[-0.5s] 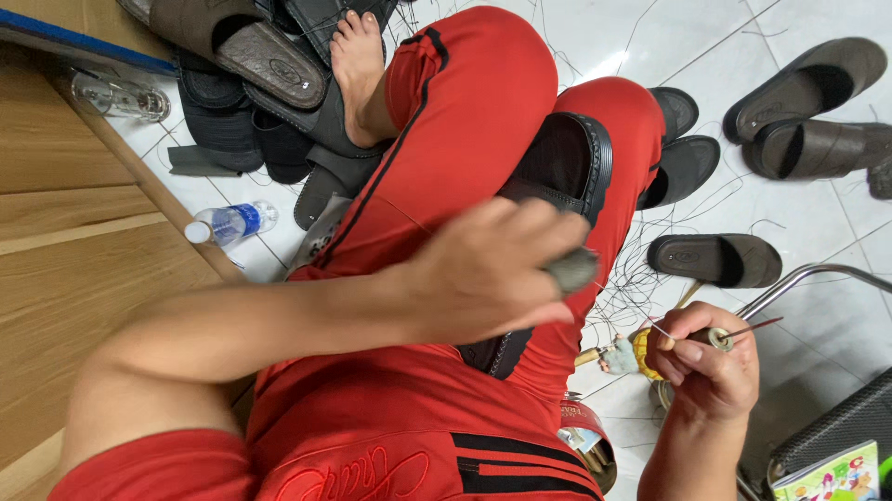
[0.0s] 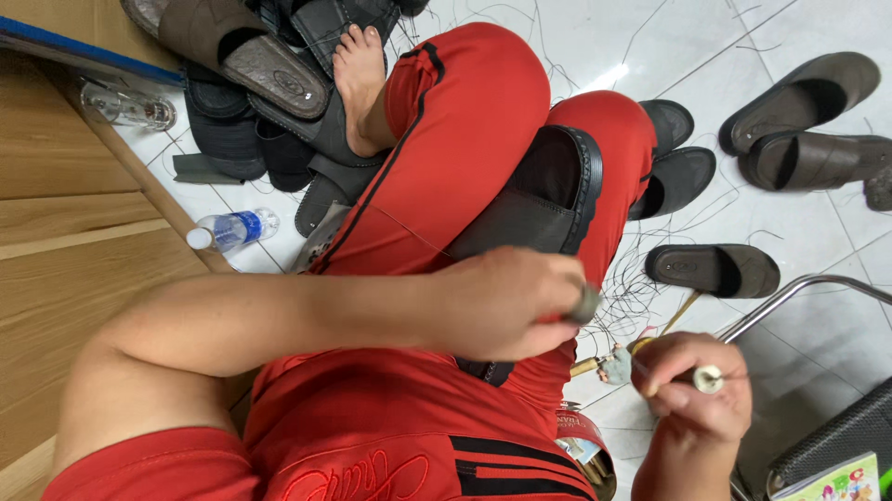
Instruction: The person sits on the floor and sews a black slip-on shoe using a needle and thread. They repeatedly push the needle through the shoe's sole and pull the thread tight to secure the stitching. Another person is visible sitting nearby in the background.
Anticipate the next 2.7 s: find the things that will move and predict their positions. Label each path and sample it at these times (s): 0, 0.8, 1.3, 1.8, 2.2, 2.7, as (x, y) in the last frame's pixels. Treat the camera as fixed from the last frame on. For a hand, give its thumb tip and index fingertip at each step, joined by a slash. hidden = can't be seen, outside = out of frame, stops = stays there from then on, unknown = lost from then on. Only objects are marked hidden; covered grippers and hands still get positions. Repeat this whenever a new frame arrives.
sewing awl with round handle: (705, 377) (712, 307) (651, 277) (647, 292) (609, 291) (610, 284)
thin sewing thread: (616, 337) (563, 283) (571, 264) (434, 241) (562, 259) hidden
left hand: (569, 334)/(557, 331) (434, 262)/(418, 262) (363, 208)/(396, 207) (346, 89)/(332, 120) (509, 314)/(572, 197) (529, 308)/(541, 235)
right hand: (674, 394)/(655, 385) (663, 299)/(671, 283) (602, 291)/(600, 293) (607, 304)/(611, 266) (621, 310)/(592, 264) (624, 310)/(590, 262)

